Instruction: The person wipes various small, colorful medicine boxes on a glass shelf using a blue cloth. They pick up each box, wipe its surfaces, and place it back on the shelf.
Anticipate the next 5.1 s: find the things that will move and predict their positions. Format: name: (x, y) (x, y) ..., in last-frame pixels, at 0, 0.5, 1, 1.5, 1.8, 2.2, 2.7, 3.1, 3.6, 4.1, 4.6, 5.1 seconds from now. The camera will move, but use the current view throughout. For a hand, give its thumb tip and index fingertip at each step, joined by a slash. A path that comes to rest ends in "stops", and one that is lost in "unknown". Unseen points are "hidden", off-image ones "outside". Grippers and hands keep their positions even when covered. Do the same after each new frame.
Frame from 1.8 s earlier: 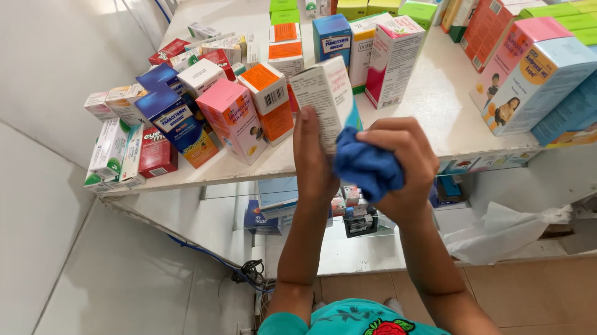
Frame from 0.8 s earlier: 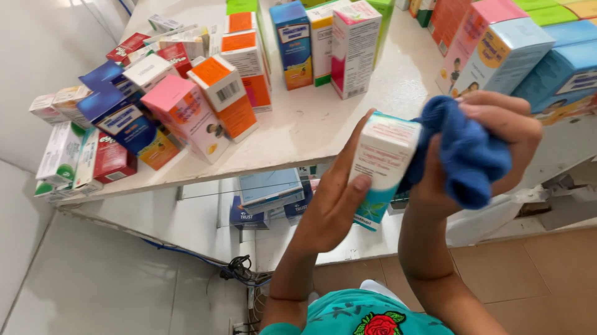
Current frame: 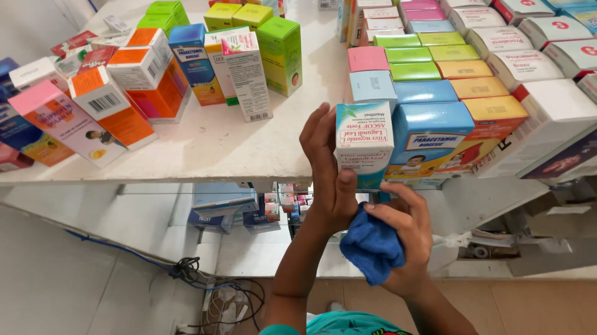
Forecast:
blue cloth: (372, 245) (364, 232) (325, 236) (332, 229) (325, 214) (479, 234) outside (422, 15) (420, 14) outside (466, 6) (275, 166)
white and teal Ascof Forte box: (364, 144) (373, 133) (372, 125) (378, 121) (375, 114) (375, 114) (375, 114) (375, 114) (376, 93) (368, 81) (358, 95) (358, 95)
left hand: (347, 167)/(332, 112) (390, 168)/(333, 90) (383, 159)/(336, 86) (380, 161)/(336, 78) (363, 98)/outside (366, 28)/outside (377, 4)/(371, 10) (368, 12)/outside (377, 78)/outside (364, 84)/outside (305, 78)/outside (237, 104)/(206, 65)
right hand: (348, 242)/(369, 207) (351, 225)/(369, 190) (312, 228)/(355, 191) (322, 213)/(358, 175) (318, 214)/(359, 181) (480, 241)/(456, 228) (417, 12)/(412, 7) (410, 31)/(380, 12) (419, 40)/(378, 20) (455, 15)/outside (464, 38)/outside (286, 173)/(249, 112)

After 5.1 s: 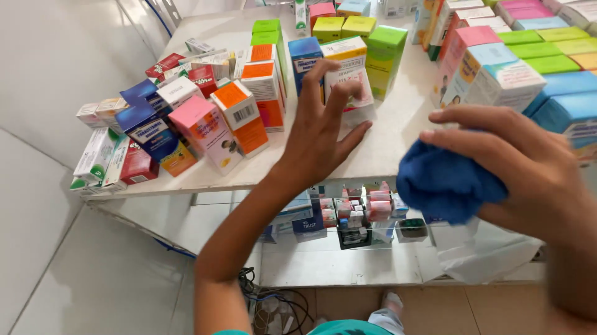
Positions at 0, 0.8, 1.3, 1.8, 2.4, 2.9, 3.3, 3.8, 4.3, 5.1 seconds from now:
blue cloth: (448, 181) (365, 207) (473, 198) (490, 231) (399, 189) (322, 225) (427, 171) (486, 230) (526, 240) (375, 172)
white and pink Ascof box: (353, 96) (328, 187) (391, 191) (398, 179) (352, 172) (333, 139) (364, 178) (417, 160) (400, 198) (317, 115)
left hand: (368, 122)/(356, 88) (318, 181)/(307, 141) (411, 181)/(415, 159) (452, 221)/(421, 141) (352, 166)/(367, 142) (312, 148)/(298, 106) (370, 194)/(347, 125) (436, 170)/(435, 119) (459, 225)/(396, 156) (368, 148)/(317, 76)
right hand: (443, 187)/(432, 131) (343, 215)/(349, 183) (453, 203)/(455, 169) (478, 248)/(464, 194) (373, 183)/(402, 157) (302, 223)/(325, 194) (396, 163)/(415, 143) (479, 249)/(474, 189) (505, 228)/(497, 209) (350, 168)/(372, 145)

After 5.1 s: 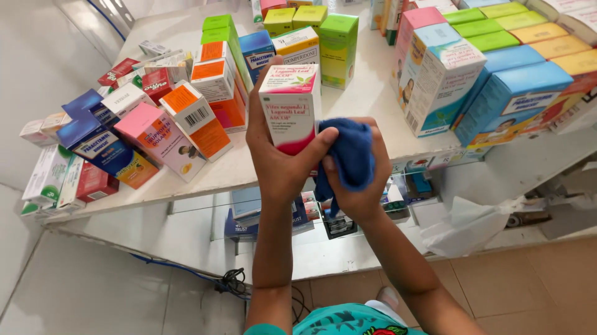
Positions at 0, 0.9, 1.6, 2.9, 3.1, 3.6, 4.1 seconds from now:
blue cloth: (347, 158) (425, 223) (494, 189) (591, 23) outside outside outside
white and teal Ascof Forte box: (446, 88) (446, 88) (446, 88) (460, 57) (460, 46) (448, 49) (422, 61)
white and pink Ascof box: (290, 109) (410, 158) (484, 101) (474, 102) (475, 90) (472, 89) (446, 92)
pale blue box with mother and child picture: (424, 54) (424, 54) (424, 54) (440, 38) (437, 32) (419, 48) (408, 42)
pink medicine box: (413, 35) (413, 35) (413, 35) (413, 35) (413, 35) (400, 39) (387, 42)
left hand: (338, 135)/(280, 70) (397, 183)/(383, 118) (518, 111)/(437, 74) (494, 139)/(436, 46) (497, 127)/(433, 32) (510, 97)/(439, 20) (487, 105)/(427, 21)
right hand: (323, 157)/(342, 132) (393, 212)/(426, 194) (477, 192)/(487, 160) (571, 50)/outside (483, 2)/outside (440, 7)/(428, 3) outside

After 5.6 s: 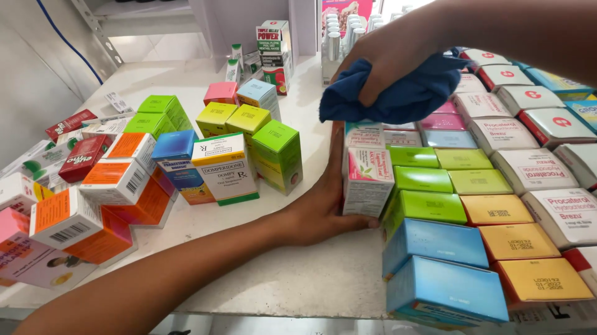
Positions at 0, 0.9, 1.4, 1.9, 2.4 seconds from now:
blue cloth: (392, 93) (405, 82) (439, 66) (464, 91) (448, 74)
pale blue box with mother and child picture: (362, 125) (365, 116) stops
left hand: (374, 224)/(340, 122) (378, 227)/(336, 125) (331, 153)/(331, 117) (377, 94)/(345, 81) (361, 70)/(350, 81)
right hand: (369, 103)/(345, 82) (378, 92)/(345, 71) (410, 85)/(378, 73) (444, 80)/(392, 104) (424, 70)/(367, 70)

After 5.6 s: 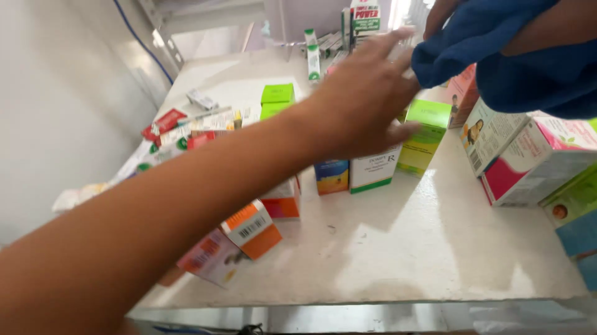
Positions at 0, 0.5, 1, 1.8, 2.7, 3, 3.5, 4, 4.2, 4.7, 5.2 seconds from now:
blue cloth: hidden hidden outside outside (466, 292) outside outside outside outside outside (424, 248)
lime green medicine box: (424, 136) (448, 117) (531, 332) outside (399, 235) (435, 288) outside (593, 205) (558, 206) (539, 188) (539, 188)
left hand: (415, 117)/(408, 86) (435, 120)/(463, 80) outside/(469, 251) outside/(543, 269) (396, 242)/(390, 171) (462, 326)/(469, 236) outside/(536, 286) (595, 212)/(546, 149) (569, 204)/(509, 150) (503, 223)/(488, 168) (394, 121)/(394, 68)

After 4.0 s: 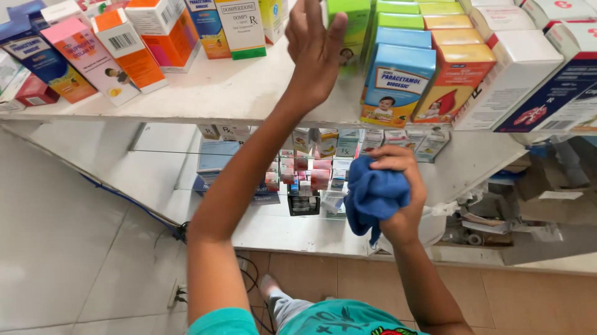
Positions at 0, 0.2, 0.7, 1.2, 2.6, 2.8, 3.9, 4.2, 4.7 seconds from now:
blue cloth: (375, 195) (379, 181) (297, 119) (247, 71) (271, 170) (308, 180) (279, 233) (271, 153) (193, 92)
lime green medicine box: (348, 33) (348, 50) (353, 51) stops
yellow medicine box: hidden hidden hidden hidden (259, 112) (285, 158) (250, 173) (255, 189) (176, 135)
left hand: (339, 29)/outside (350, 46)/(315, 2) (323, 73)/(316, 29) outside (229, 94)/(242, 66) (274, 147)/(283, 120) (220, 169)/(223, 133) (275, 203)/(213, 131) (152, 116)/(182, 87)
right hand: (358, 195)/(370, 168) (364, 179)/(378, 154) (287, 113)/(296, 89) (253, 67)/(241, 31) (255, 164)/(268, 140) (292, 181)/(293, 158) (277, 238)/(271, 217) (259, 162)/(265, 140) (179, 89)/(193, 81)

